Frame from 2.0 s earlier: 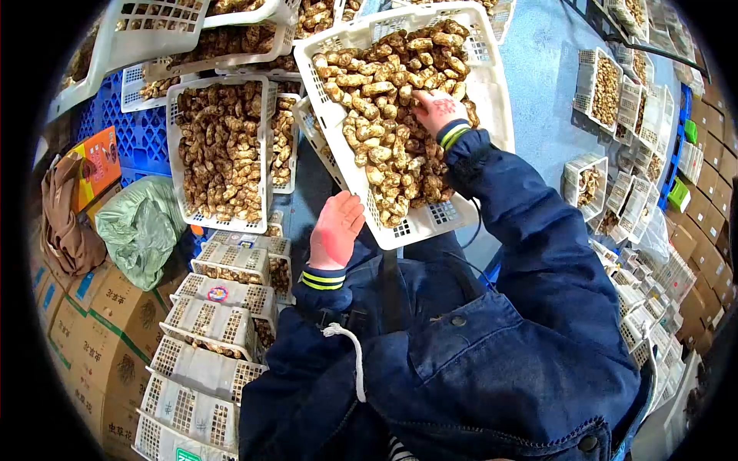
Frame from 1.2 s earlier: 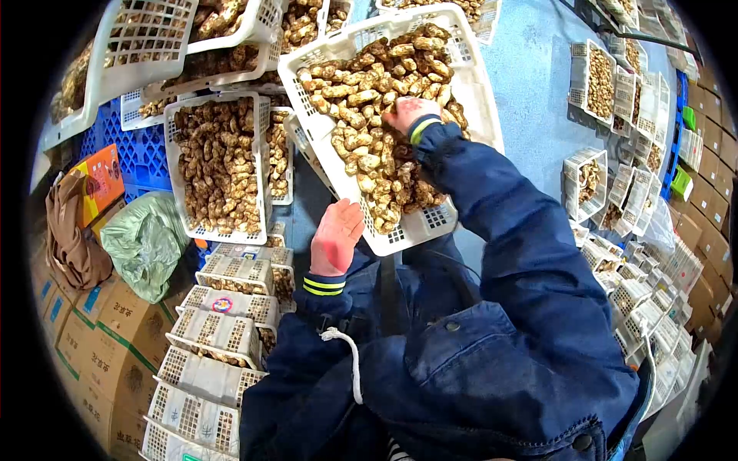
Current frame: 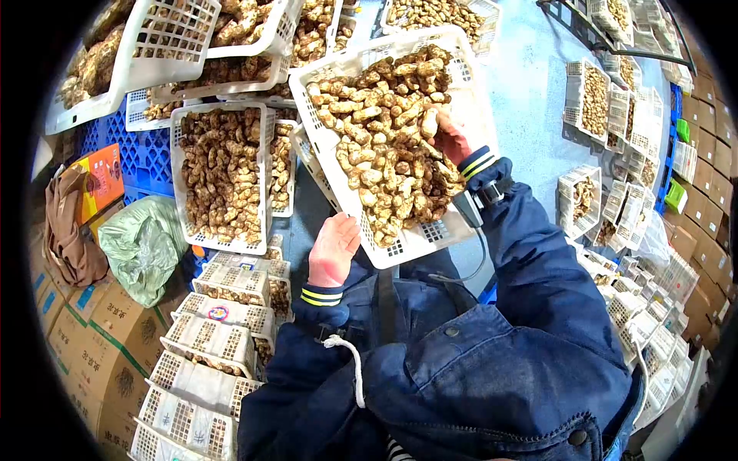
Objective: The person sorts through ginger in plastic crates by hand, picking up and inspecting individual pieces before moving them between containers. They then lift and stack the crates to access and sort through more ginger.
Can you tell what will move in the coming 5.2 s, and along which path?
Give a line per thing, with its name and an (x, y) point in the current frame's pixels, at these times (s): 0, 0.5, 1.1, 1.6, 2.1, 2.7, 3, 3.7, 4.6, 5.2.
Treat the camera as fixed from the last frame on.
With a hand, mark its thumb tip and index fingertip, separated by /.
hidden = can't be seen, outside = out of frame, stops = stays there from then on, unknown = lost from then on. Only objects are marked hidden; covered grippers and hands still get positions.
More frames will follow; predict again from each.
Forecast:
small pale ginger piece: hidden hidden hidden hidden hidden hidden hidden hidden (410, 112) (347, 210)
left hand: (325, 219)/(344, 212) (327, 220)/(346, 211) (312, 222)/(330, 211) (327, 214)/(347, 207) (320, 217)/(338, 210) (324, 213)/(342, 207) (322, 212)/(340, 208) (321, 216)/(340, 210) (326, 215)/(342, 205) (332, 211)/(348, 196)
right hand: (440, 114)/(428, 102) (405, 139)/(403, 106) (411, 75)/(404, 80) (445, 99)/(426, 89) (410, 70)/(436, 53) (418, 112)/(415, 107) (410, 114)/(408, 108) (384, 121)/(367, 100) (413, 125)/(403, 100) (435, 99)/(437, 73)

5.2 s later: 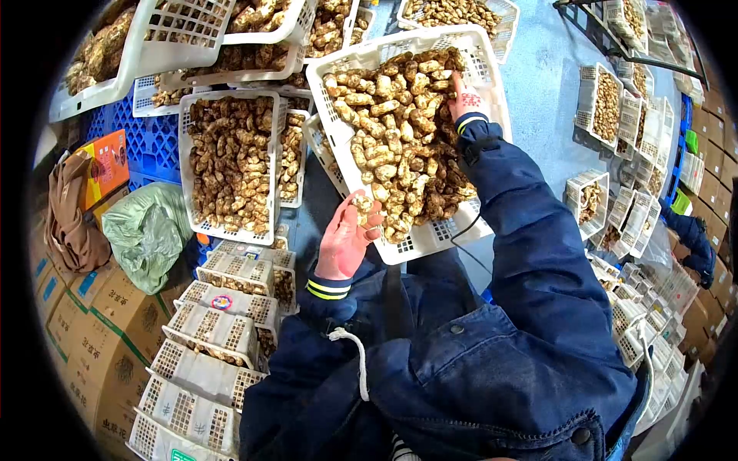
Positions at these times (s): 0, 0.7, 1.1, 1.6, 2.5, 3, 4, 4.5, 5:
small pale ginger piece: (362, 205) (370, 208) (365, 206) (362, 203) (344, 215) (344, 200) (332, 194) (338, 200) (346, 200)
small tan ginger piece: hidden (449, 123) (463, 112) (453, 127) (354, 235) (359, 218) (342, 209) (346, 213) (352, 215)
knobby pale ginger piece: hidden hidden hidden hidden hidden (407, 121) (382, 157) (405, 153) (391, 173)
left hand: (347, 206)/(363, 191) (364, 214)/(371, 189) (359, 214)/(370, 195) (355, 209)/(366, 194) (333, 213)/(355, 205) (336, 204)/(353, 192) (321, 201)/(337, 180) (330, 207)/(345, 190) (336, 206)/(354, 188)
right hand: (452, 97)/(455, 71) (463, 125)/(447, 104) (467, 111)/(457, 98) (457, 125)/(448, 108) (427, 59)/(439, 46) (420, 123)/(420, 118) (389, 163)/(369, 145) (409, 159)/(396, 140) (393, 187)/(381, 165)

